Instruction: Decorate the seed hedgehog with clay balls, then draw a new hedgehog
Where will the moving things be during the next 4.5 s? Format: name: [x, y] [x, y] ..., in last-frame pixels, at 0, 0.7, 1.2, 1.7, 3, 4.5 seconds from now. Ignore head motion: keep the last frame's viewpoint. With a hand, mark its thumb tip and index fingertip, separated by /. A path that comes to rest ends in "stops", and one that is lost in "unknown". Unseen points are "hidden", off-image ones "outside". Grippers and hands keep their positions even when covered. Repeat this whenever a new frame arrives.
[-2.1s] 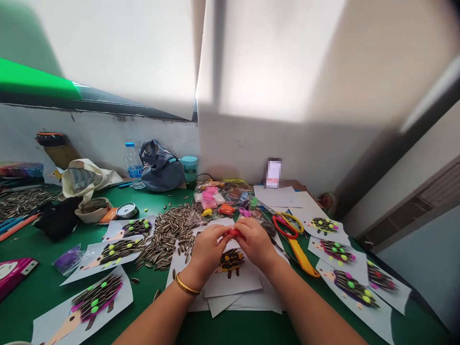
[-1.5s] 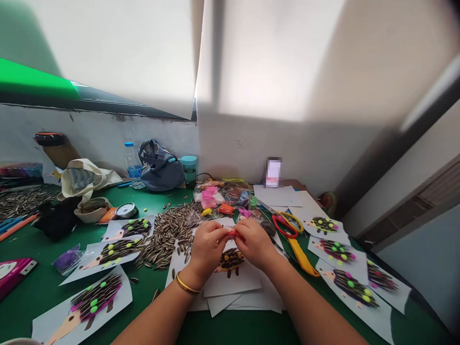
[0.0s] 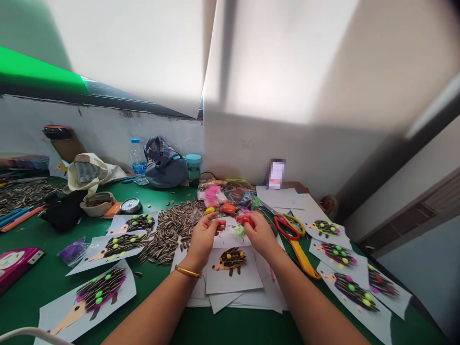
small bag of red clay: [244, 220] [231, 219] stops
red clay ball: [221, 227] hidden hidden hidden hidden [248, 248]
left hand: [221, 218]/[220, 215] [233, 226]/[236, 228] [213, 216]/[246, 224] [207, 216]/[240, 215] [205, 214]/[236, 214] [199, 217]/[213, 218]
right hand: [244, 222]/[240, 220] [232, 245]/[230, 219] [224, 266]/[228, 223] [225, 279]/[225, 229] [225, 273]/[223, 234] [251, 249]/[248, 250]

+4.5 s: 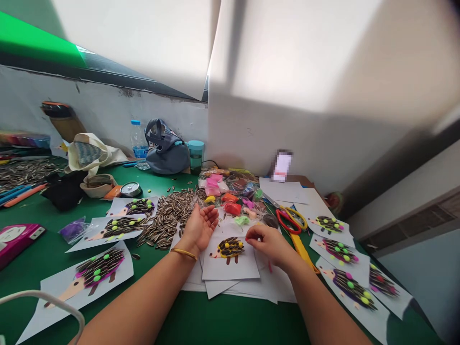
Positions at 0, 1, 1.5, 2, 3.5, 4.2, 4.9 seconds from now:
red clay ball: [247, 239] [234, 236] stops
left hand: [198, 205]/[212, 206] [200, 205]/[214, 208] [200, 205]/[214, 208] [200, 205]/[214, 208] [200, 205]/[214, 208] [212, 205]/[210, 217] [213, 207]/[211, 217]
right hand: [249, 240]/[246, 241] [236, 235]/[233, 236] [241, 235]/[236, 239] [241, 237]/[234, 237] [240, 238]/[234, 239] [248, 222]/[241, 221] [249, 200]/[247, 202]

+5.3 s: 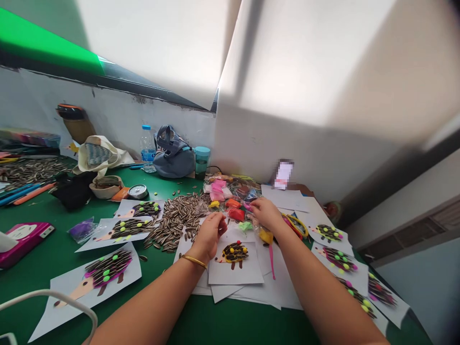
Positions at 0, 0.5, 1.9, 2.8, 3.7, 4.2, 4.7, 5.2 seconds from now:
small bag of magenta clay: [249, 207] [245, 225] [253, 231] [257, 235] [256, 238] [257, 234] [258, 235] [270, 216]
left hand: [225, 213]/[225, 217] [237, 225]/[236, 224] [243, 230]/[244, 228] [244, 233]/[243, 238] [244, 232]/[244, 234] [243, 229]/[243, 228] [247, 232]/[253, 233] [242, 222]/[240, 221]
right hand: [253, 207]/[249, 208] [250, 219]/[243, 219] [250, 231]/[244, 227] [251, 236]/[248, 235] [248, 237]/[247, 233] [249, 232]/[249, 226] [250, 231]/[249, 222] [271, 218]/[269, 205]

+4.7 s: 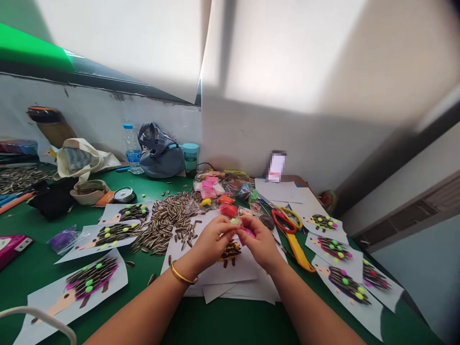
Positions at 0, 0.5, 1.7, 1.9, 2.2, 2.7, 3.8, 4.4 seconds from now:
small bag of magenta clay: [247, 233] [260, 211] hidden hidden hidden hidden hidden [249, 216]
magenta clay ball: hidden [227, 220] [231, 226] [231, 225] [233, 226] [235, 232] [236, 233] [241, 237]
left hand: [235, 231]/[242, 230] [230, 221]/[228, 219] [233, 224]/[229, 228] [234, 224]/[233, 230] [237, 228]/[239, 226] [238, 232]/[238, 233] [239, 231]/[238, 240] [218, 211]/[223, 223]
right hand: [238, 229]/[238, 219] [261, 213]/[259, 200] [241, 234]/[233, 216] [240, 236]/[231, 219] [240, 235]/[231, 220] [240, 236]/[231, 224] [238, 236]/[233, 231] [244, 239]/[239, 238]

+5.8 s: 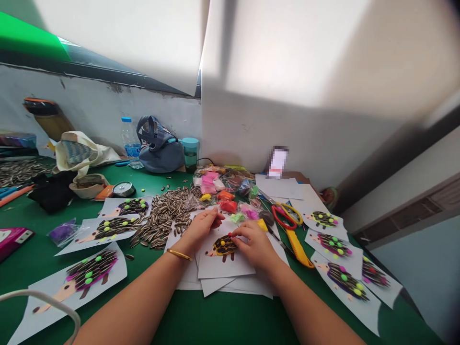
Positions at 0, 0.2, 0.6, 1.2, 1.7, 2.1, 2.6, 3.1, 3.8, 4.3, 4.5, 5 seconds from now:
magenta clay ball: [231, 238] [236, 234] [240, 234] [243, 241] [241, 242] [241, 243] [241, 245] [238, 247] [232, 246] [230, 237] [230, 236] [221, 236]
right hand: [234, 237]/[232, 237] [239, 235]/[235, 234] [242, 236]/[240, 236] [246, 242]/[244, 243] [246, 247]/[243, 249] [249, 249]/[242, 248] [246, 249]/[243, 248] [241, 251]/[240, 250] [235, 247]/[234, 247] [233, 237]/[230, 236] [234, 237]/[230, 236] [223, 235]/[220, 236]

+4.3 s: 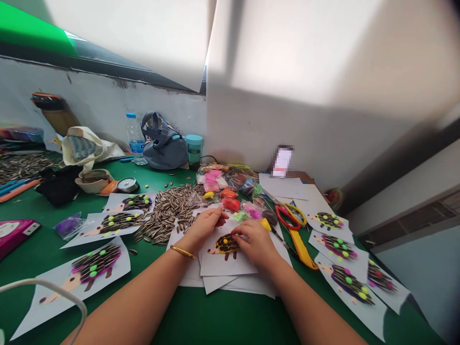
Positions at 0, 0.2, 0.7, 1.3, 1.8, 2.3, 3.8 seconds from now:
magenta clay ball: [232, 235] [233, 234] [224, 234] stops
left hand: [224, 207]/[228, 218] [224, 207]/[228, 218] [224, 206]/[227, 218] [224, 206]/[227, 218] [223, 207]/[227, 218] [222, 206]/[227, 218] [209, 235]/[210, 235]
right hand: [236, 236]/[232, 235] [237, 236]/[233, 235] [226, 233]/[223, 234] [225, 233]/[222, 234] [231, 235]/[221, 234] [233, 239]/[220, 237] [253, 238]/[252, 241]

